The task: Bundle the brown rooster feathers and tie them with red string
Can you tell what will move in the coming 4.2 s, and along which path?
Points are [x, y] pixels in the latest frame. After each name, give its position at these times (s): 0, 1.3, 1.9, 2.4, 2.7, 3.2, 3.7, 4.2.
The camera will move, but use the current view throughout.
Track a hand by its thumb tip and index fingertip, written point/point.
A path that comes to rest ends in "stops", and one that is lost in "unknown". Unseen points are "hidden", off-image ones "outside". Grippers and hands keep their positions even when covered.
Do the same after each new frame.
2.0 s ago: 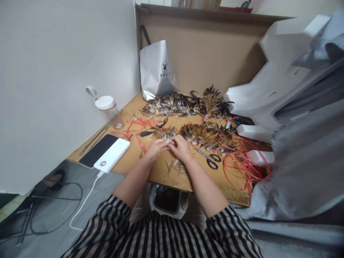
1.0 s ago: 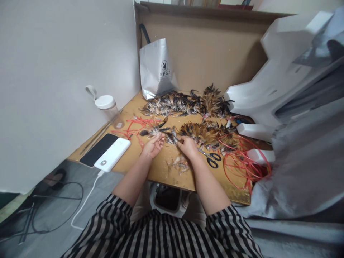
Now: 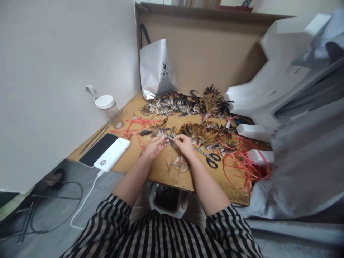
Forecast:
left hand: [164, 138]/[166, 136] [168, 140]/[170, 140] [171, 142]/[172, 143] [167, 138]/[168, 140] [165, 137]/[166, 138] [165, 137]/[166, 138] [167, 139]/[168, 140] [169, 140]/[168, 142]
right hand: [174, 140]/[174, 140] [174, 139]/[175, 139] [172, 139]/[173, 140] [183, 132]/[183, 133] [180, 133]/[179, 135] [174, 134]/[175, 136] [170, 136]/[172, 138] [169, 137]/[171, 139]

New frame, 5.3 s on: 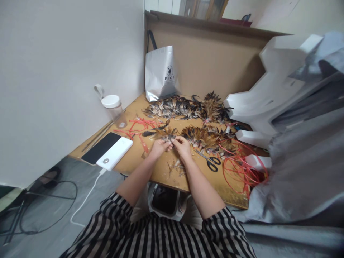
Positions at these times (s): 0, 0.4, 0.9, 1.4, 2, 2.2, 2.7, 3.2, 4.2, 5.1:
bundle of brown rooster feathers: [166, 134] [167, 135] [171, 137] [174, 136] [176, 136] [176, 136] [174, 135] [162, 130] [172, 136] [171, 136]
left hand: [173, 143]/[172, 145] [173, 144]/[174, 147] [174, 147]/[174, 150] [174, 146]/[175, 147] [174, 147]/[174, 150] [175, 147]/[175, 148] [173, 144]/[173, 147] [166, 137]/[167, 137] [173, 143]/[174, 143] [173, 144]/[175, 145]
right hand: [172, 139]/[174, 141] [174, 139]/[176, 142] [170, 144]/[174, 145] [172, 141]/[175, 145] [173, 142]/[176, 145] [173, 142]/[177, 145] [174, 140]/[175, 141] [182, 141]/[181, 142] [177, 140]/[179, 142] [174, 141]/[176, 142]

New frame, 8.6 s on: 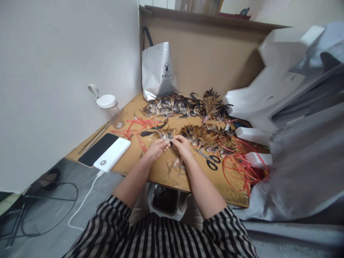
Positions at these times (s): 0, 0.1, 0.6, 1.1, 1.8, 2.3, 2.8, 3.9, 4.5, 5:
bundle of brown rooster feathers: [166, 135] [166, 135] [168, 135] [169, 134] [169, 135] [172, 136] [174, 136] [164, 133] [158, 131] [166, 131]
left hand: [169, 142]/[169, 143] [169, 143]/[169, 144] [171, 144]/[171, 146] [173, 144]/[172, 147] [172, 145]/[172, 148] [172, 146]/[172, 149] [172, 146]/[174, 146] [167, 139]/[169, 139] [163, 137]/[164, 136] [167, 139]/[168, 140]
right hand: [172, 139]/[173, 140] [172, 140]/[172, 139] [171, 140]/[174, 143] [171, 140]/[174, 142] [171, 141]/[173, 143] [169, 143]/[173, 145] [171, 141]/[172, 142] [170, 142]/[171, 138] [177, 148]/[177, 149] [175, 143]/[176, 141]

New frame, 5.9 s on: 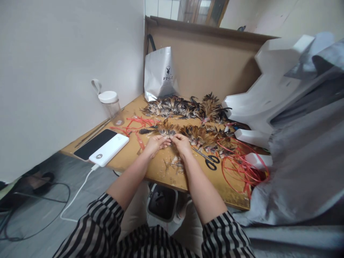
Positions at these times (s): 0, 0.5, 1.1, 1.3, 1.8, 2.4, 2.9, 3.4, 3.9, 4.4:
bundle of brown rooster feathers: [166, 130] [166, 131] [166, 131] [168, 132] [169, 131] [171, 132] [165, 129] [132, 126] [132, 128] [164, 127]
short piece of red string: [141, 143] [141, 143] [141, 143] [141, 143] [141, 143] [141, 143] [141, 143] [147, 139] [154, 135] [170, 141]
left hand: [169, 138]/[169, 139] [169, 137]/[168, 140] [169, 137]/[169, 140] [170, 138]/[169, 142] [170, 140]/[170, 143] [171, 142]/[171, 146] [167, 137]/[167, 141] [138, 133]/[141, 133] [138, 134]/[140, 133] [166, 136]/[169, 136]

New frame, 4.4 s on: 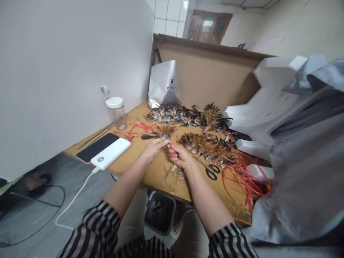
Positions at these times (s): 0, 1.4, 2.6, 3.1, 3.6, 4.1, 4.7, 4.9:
bundle of brown rooster feathers: [166, 133] [167, 137] [149, 136] [170, 136] [165, 138] [164, 139] [168, 142] [168, 142]
short piece of red string: [171, 148] [168, 149] [146, 144] [170, 149] [169, 148] [167, 151] stops
left hand: [168, 142]/[170, 143] [169, 146]/[168, 147] [145, 144]/[145, 149] [170, 146]/[171, 147] [167, 147]/[169, 147] [165, 148]/[165, 149] [169, 150]/[167, 152] [169, 150]/[166, 153]
right hand: [170, 146]/[169, 147] [169, 147]/[169, 148] [183, 140]/[184, 140] [173, 148]/[174, 149] [172, 149]/[173, 150] [170, 152]/[170, 152] [174, 146]/[175, 149] [176, 145]/[175, 147]

